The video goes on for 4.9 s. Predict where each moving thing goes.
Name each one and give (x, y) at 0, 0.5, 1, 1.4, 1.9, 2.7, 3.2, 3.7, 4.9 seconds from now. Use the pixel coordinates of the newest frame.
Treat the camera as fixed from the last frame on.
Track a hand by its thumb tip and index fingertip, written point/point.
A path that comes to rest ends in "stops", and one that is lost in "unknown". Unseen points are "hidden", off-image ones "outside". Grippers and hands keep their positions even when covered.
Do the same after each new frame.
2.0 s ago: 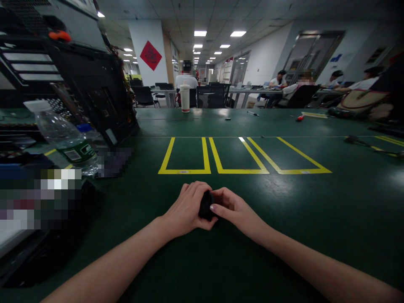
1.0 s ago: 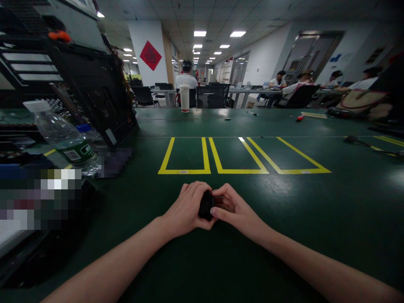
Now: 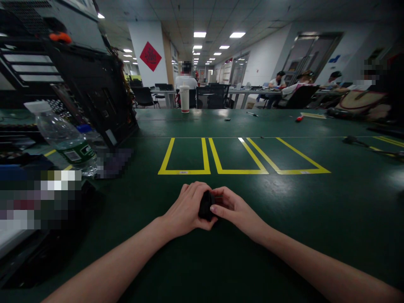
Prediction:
black computer mouse: (206, 205) (206, 205) (206, 205) (206, 205) (205, 203) (205, 244) (206, 283) (208, 292) outside
left hand: (213, 219)/(215, 195) (213, 219)/(215, 195) (213, 219)/(215, 195) (210, 219)/(216, 195) (210, 217)/(215, 193) (210, 254)/(214, 227) (215, 288)/(217, 256) (217, 294)/(217, 261) outside
right hand: (213, 208)/(210, 196) (213, 209)/(212, 196) (213, 210)/(213, 199) (214, 216)/(212, 198) (213, 206)/(210, 193) (218, 260)/(215, 235) outside/(212, 267) outside/(220, 279) unknown

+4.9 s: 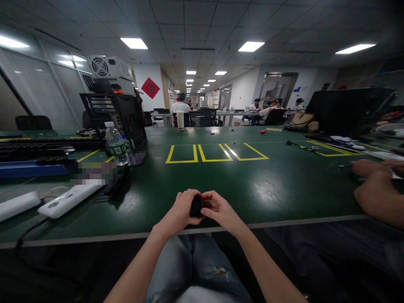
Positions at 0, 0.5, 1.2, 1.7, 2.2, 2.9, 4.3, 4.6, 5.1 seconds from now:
right hand: (202, 212)/(202, 199) (202, 213)/(203, 200) (202, 207)/(203, 197) (197, 208)/(201, 201) (201, 206)/(200, 202) (200, 202)/(201, 197) (198, 204)/(199, 197) (197, 209)/(198, 200) (199, 203)/(198, 196)

